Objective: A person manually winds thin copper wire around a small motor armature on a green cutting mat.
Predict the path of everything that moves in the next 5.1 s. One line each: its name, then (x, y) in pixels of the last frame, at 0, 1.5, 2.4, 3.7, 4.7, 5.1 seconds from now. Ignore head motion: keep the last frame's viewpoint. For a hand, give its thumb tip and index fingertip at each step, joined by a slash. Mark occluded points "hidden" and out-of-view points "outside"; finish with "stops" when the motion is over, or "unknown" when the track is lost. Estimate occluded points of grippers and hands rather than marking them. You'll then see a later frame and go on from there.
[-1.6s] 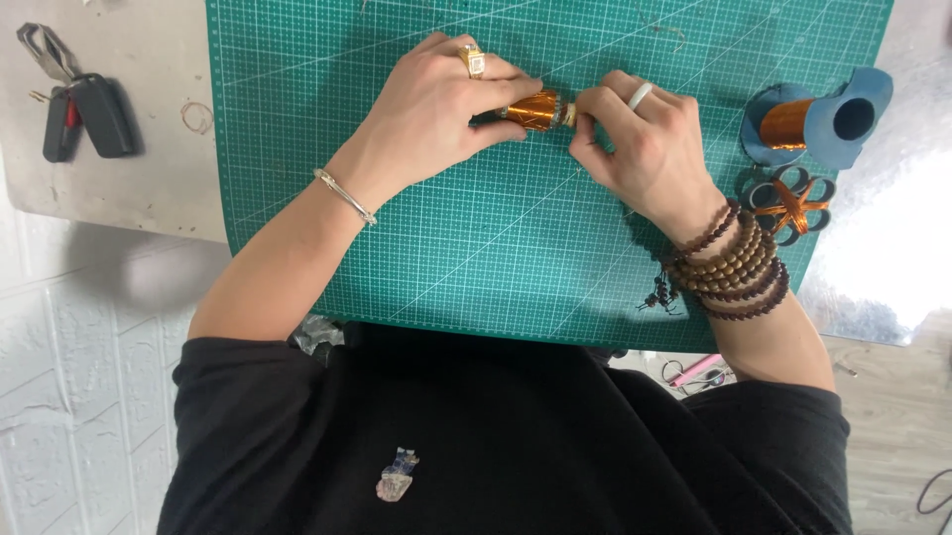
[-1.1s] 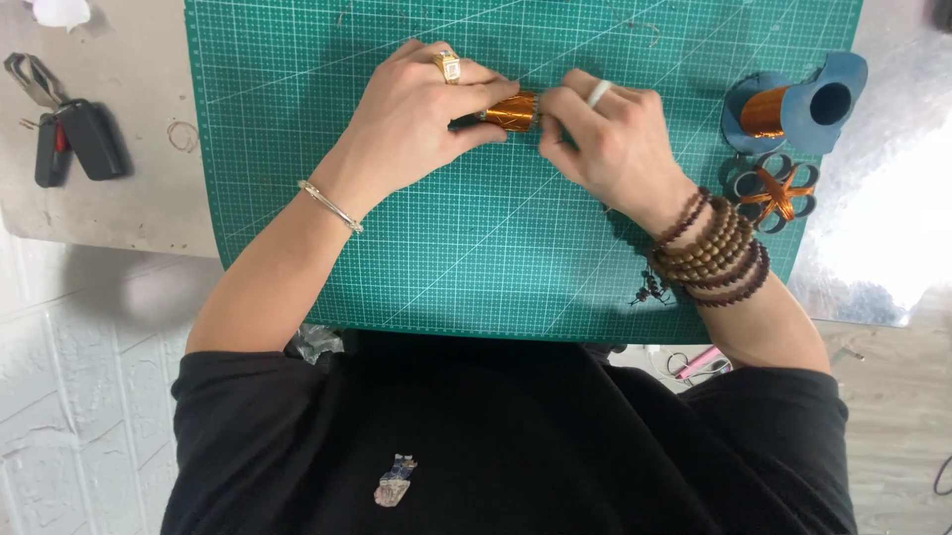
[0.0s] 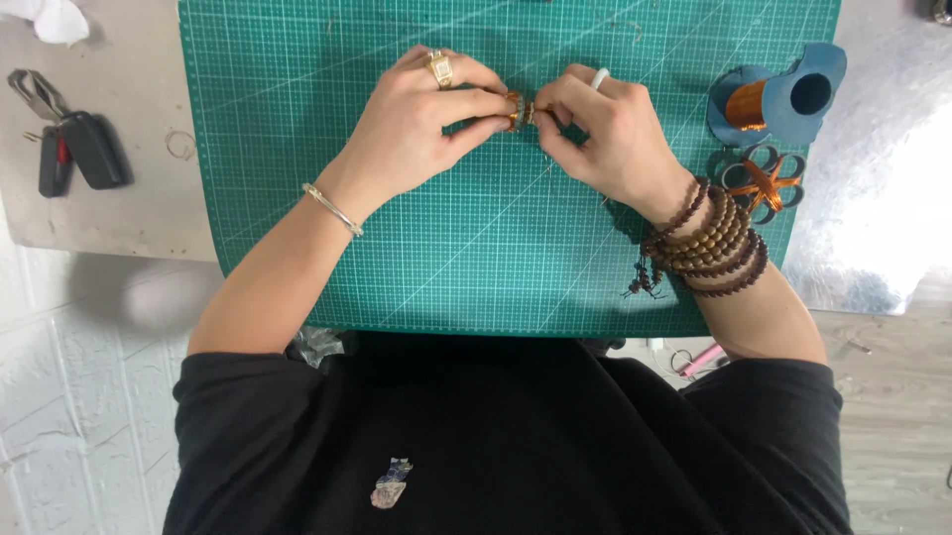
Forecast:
left hand: (511, 117)/(512, 110) (520, 133)/(520, 115) (514, 133)/(510, 128) (517, 110)/(513, 103) (449, 49)/(439, 57) (471, 71)/(456, 78)
right hand: (541, 109)/(540, 113) (548, 120)/(545, 119) (536, 138)/(530, 132) (545, 114)/(541, 109) (605, 66)/(604, 40) (700, 510)/(661, 469)

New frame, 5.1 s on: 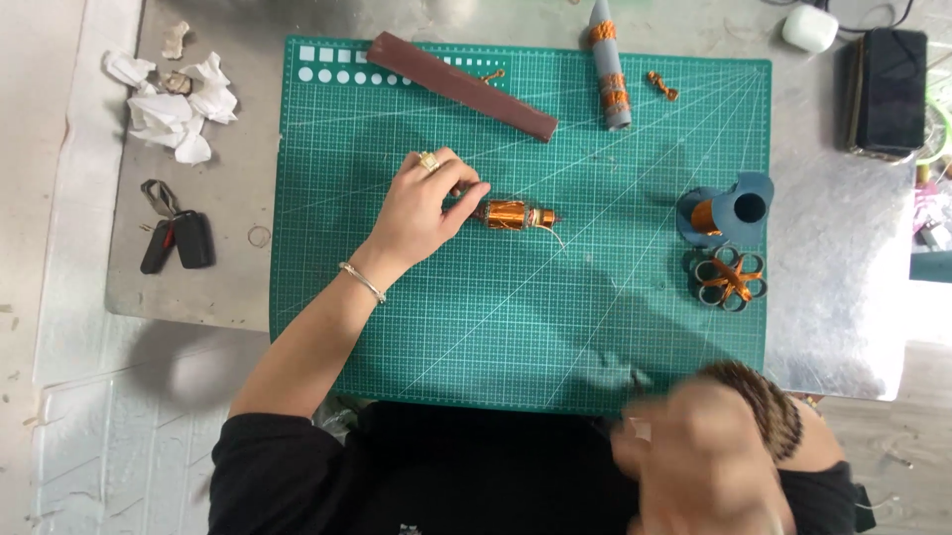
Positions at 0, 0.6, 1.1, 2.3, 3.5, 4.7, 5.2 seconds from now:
left hand: (485, 187)/(474, 191) (498, 204)/(488, 206) (504, 215)/(496, 215) (508, 228)/(510, 228) (491, 221)/(494, 196) stops
right hand: (673, 530)/(645, 507) (523, 246)/(523, 206) (538, 208)/(533, 213) (526, 231)/(516, 230) (567, 194)/(566, 198) (555, 205)/(561, 208) (546, 209)/(552, 203)

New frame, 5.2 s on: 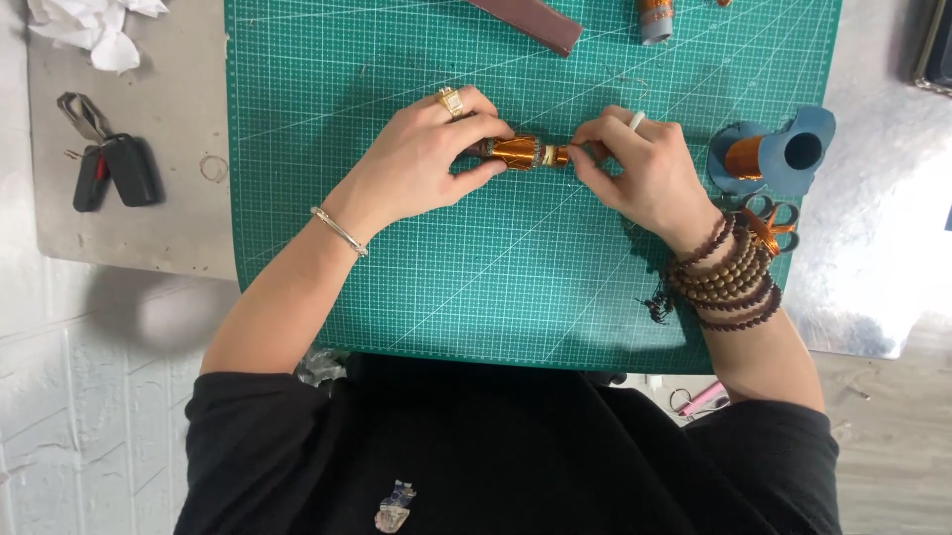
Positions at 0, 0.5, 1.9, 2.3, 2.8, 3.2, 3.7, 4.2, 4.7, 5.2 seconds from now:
left hand: (502, 165)/(506, 133) (502, 165)/(505, 136) (502, 162)/(505, 138) (503, 162)/(503, 137) (501, 163)/(503, 136) (503, 161)/(504, 138) (504, 157)/(504, 135) (503, 160)/(502, 140) (534, 173)/(528, 120) (520, 150)/(515, 156)
right hand: (570, 148)/(578, 140) (548, 153)/(555, 151) (558, 151)/(560, 154) (549, 148)/(551, 153) (560, 150)/(562, 155) (563, 149)/(564, 152) (553, 149)/(555, 157) (553, 147)/(555, 156) (577, 145)/(576, 152) (552, 159)/(548, 164)

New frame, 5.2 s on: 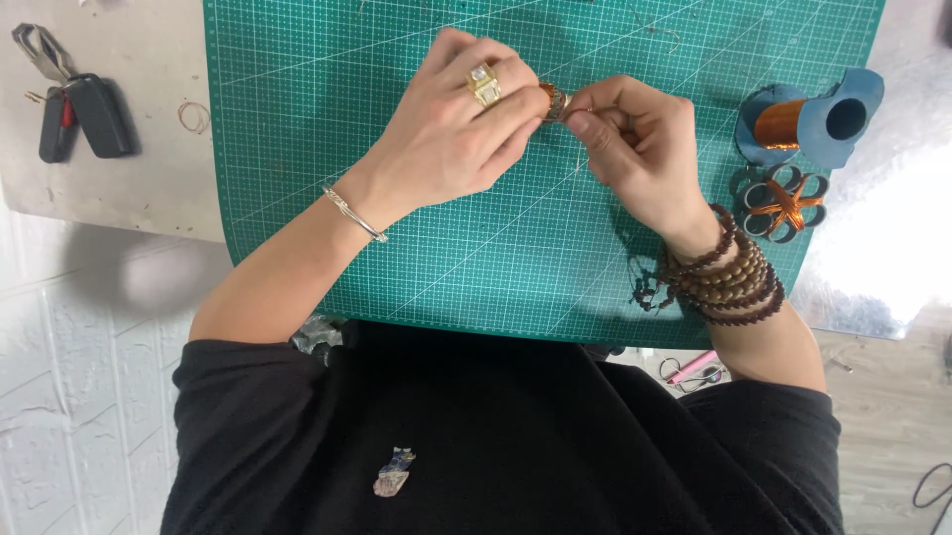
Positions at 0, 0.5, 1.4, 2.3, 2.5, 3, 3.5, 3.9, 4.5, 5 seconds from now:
left hand: (538, 103)/(531, 110) (559, 108)/(555, 94) (477, 57)/(484, 68) (540, 107)/(531, 108) (537, 97)/(529, 101) (544, 111)/(532, 114) (524, 102)/(523, 58) (516, 128)/(520, 83) stops
right hand: (571, 115)/(567, 121) (568, 110)/(566, 110) (586, 130)/(564, 145) (599, 118)/(580, 124) (595, 104)/(591, 84) (561, 119)/(559, 118) (594, 94)/(590, 90) (594, 96)/(584, 92) (575, 118)/(580, 108) (569, 118)/(569, 105)

